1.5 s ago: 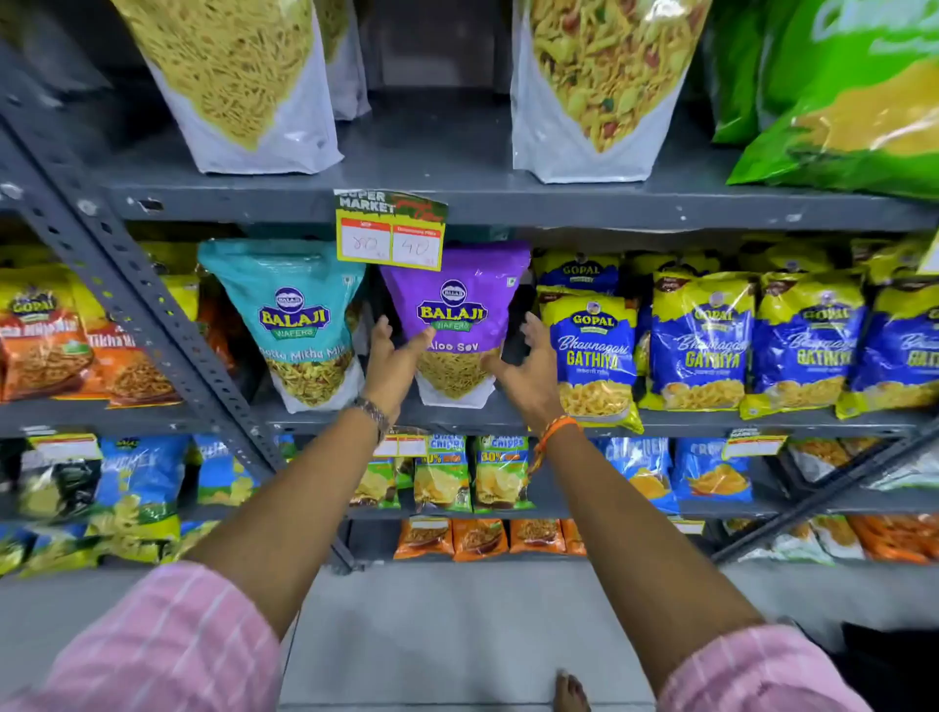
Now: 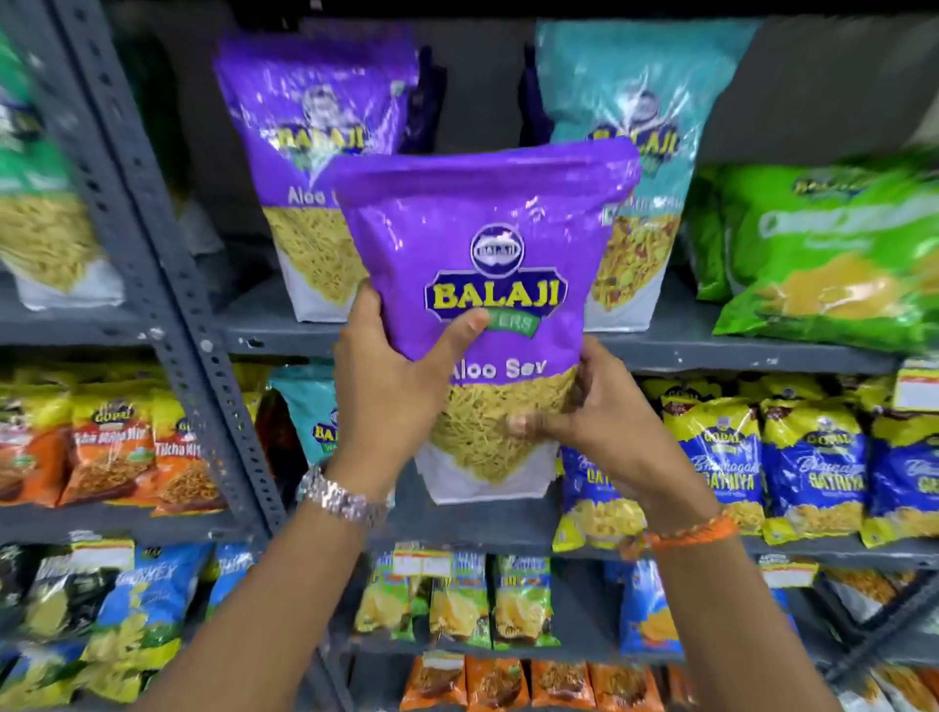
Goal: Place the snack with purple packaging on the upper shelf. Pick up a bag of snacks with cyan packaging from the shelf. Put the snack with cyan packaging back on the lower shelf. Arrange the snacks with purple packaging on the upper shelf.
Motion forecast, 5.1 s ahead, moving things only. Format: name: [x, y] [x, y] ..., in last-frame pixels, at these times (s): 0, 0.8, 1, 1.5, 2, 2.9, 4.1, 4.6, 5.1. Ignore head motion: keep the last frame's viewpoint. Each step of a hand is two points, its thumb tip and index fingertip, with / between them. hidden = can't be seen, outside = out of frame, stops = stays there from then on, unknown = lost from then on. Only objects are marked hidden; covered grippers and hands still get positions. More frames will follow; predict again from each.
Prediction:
purple Balaji Aloo Sev bag: [489, 323] [464, 192] [463, 193] [458, 201] stops
cyan Balaji Khatta Mitha bag: [634, 173] [634, 173] [634, 173] [634, 173] [625, 185] [702, 277] [488, 436] [481, 442] [485, 446]
left hand: [483, 308]/[427, 286] [463, 150]/[410, 169] [459, 173]/[412, 173] [534, 203]/[510, 171] [626, 301]/[562, 247] [668, 429]/[597, 344] [490, 497]/[444, 459] [485, 505]/[441, 464] [454, 510]/[416, 467]
right hand: [512, 435]/[527, 354] [472, 256]/[521, 218] [468, 250]/[519, 216] [636, 242]/[685, 221] [629, 194]/[635, 172] [717, 292]/[744, 234] [502, 434]/[513, 402] [493, 444]/[509, 415] [532, 442]/[565, 411]

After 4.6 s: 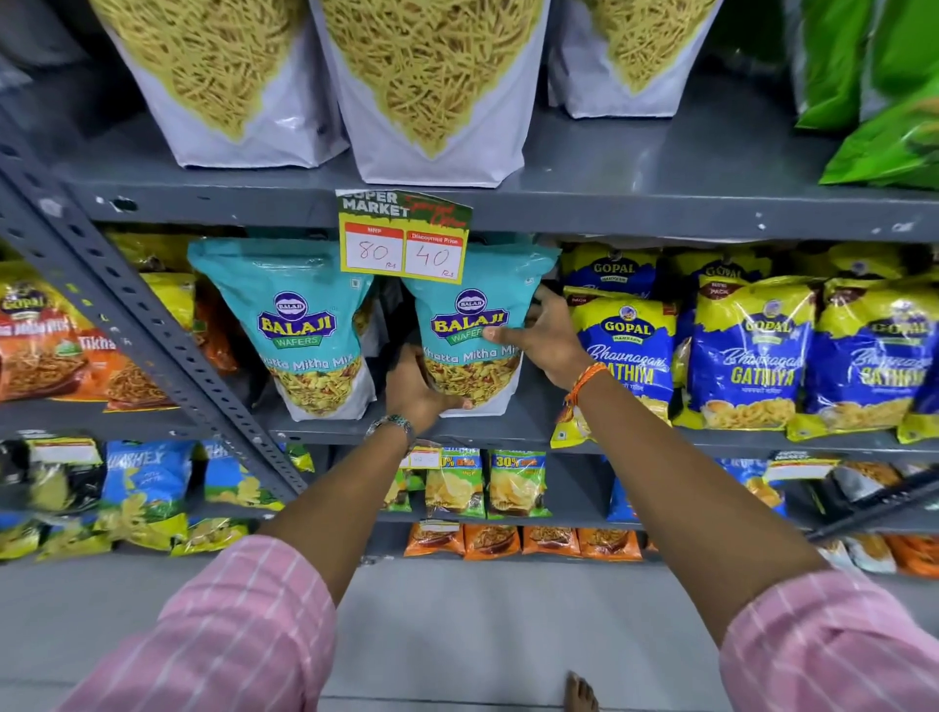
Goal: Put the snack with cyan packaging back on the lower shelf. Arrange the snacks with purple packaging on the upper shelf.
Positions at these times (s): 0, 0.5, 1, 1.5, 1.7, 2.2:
purple Balaji Aloo Sev bag: [430, 37] [430, 37] [430, 37] outside outside outside
left hand: [476, 403]/[426, 357] [437, 414]/[391, 364] [386, 158]/[307, 72] [456, 118]/[367, 55] [542, 77]/[428, 26] [718, 130]/[602, 46]
right hand: [485, 336]/[506, 299] [533, 339]/[578, 296] outside outside outside outside

